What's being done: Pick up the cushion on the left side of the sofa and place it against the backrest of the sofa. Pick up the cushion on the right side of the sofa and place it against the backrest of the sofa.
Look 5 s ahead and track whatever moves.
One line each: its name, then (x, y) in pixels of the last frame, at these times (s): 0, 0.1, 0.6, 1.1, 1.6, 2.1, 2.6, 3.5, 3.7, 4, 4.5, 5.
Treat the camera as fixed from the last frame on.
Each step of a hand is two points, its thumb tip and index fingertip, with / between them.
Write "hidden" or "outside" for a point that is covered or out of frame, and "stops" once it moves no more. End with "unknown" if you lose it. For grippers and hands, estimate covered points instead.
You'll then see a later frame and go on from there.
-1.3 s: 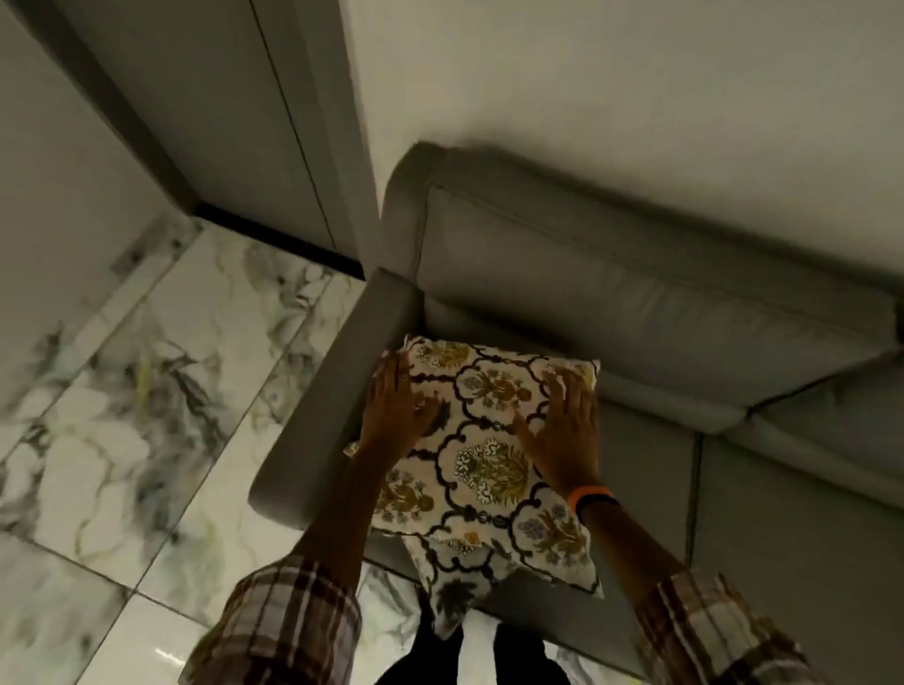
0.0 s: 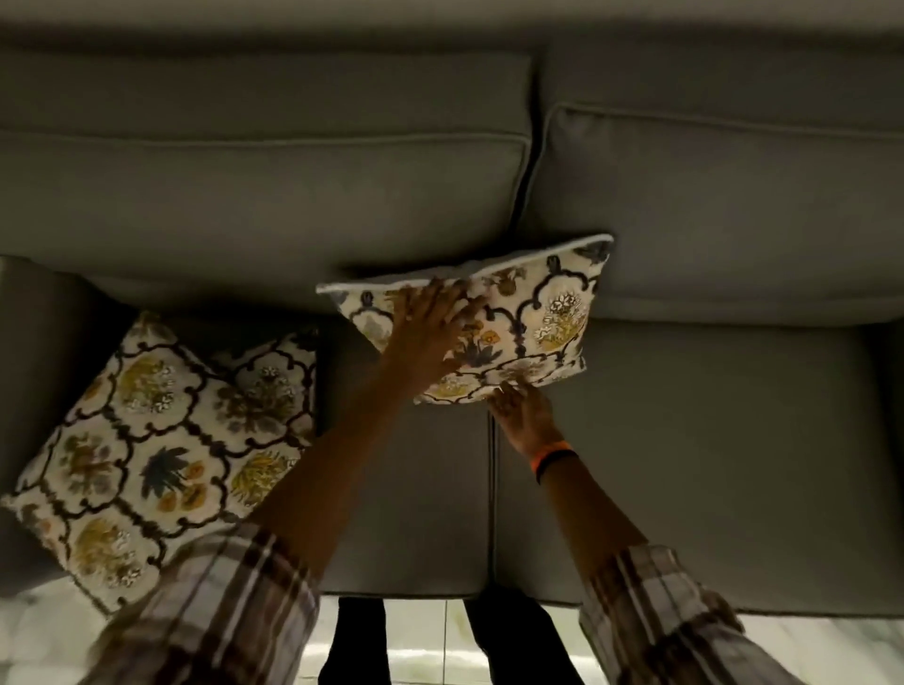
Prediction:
floral patterned cushion: (155, 466) (155, 466) (155, 466) (155, 466) (143, 478) (142, 398) (754, 313) (859, 337) (878, 337) (882, 340) (789, 371) (789, 371)
floral patterned cushion: (275, 379) (275, 379) (275, 379) (275, 379) (275, 379) (275, 379) (275, 379) (275, 379) (275, 379) (275, 379) (275, 379) (238, 442)
left hand: (463, 367)/(471, 294) (461, 361)/(443, 285) (439, 360)/(404, 310) (381, 380)/(327, 340) (60, 509)/(39, 533) (12, 465)/outside (747, 355)/(666, 294) (871, 355)/(815, 291) (867, 367)/(867, 320) (891, 364)/(807, 311) (503, 471)/(487, 430) (177, 442)/(129, 432)
right hand: (518, 384)/(508, 381) (516, 371)/(515, 367) (539, 361)/(579, 314) (465, 413)/(496, 387) (125, 414)/(195, 371) (229, 347)/(259, 319) (877, 379)/(843, 352) outside outside outside (554, 452)/(581, 424) (241, 429)/(297, 400)

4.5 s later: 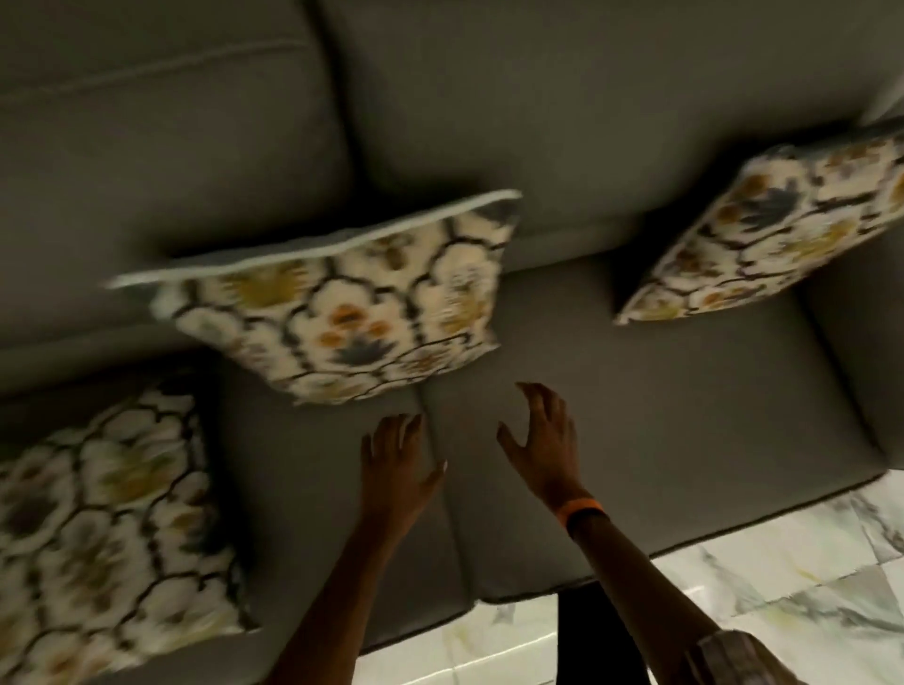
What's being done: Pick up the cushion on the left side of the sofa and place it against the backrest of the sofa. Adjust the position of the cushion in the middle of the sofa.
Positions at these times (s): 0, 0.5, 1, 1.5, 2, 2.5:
floral patterned cushion: (353, 308) (353, 308) (353, 308) (353, 308) (353, 308) (383, 294)
floral patterned cushion: (106, 537) outside outside outside outside outside
left hand: (446, 467)/(419, 425) (12, 565)/outside outside outside (253, 516)/(218, 458) (350, 374)/(302, 317)
right hand: (496, 428)/(518, 388) (102, 520)/(180, 459) outside/(46, 415) outside/(52, 396) (324, 473)/(354, 413) (434, 341)/(480, 283)

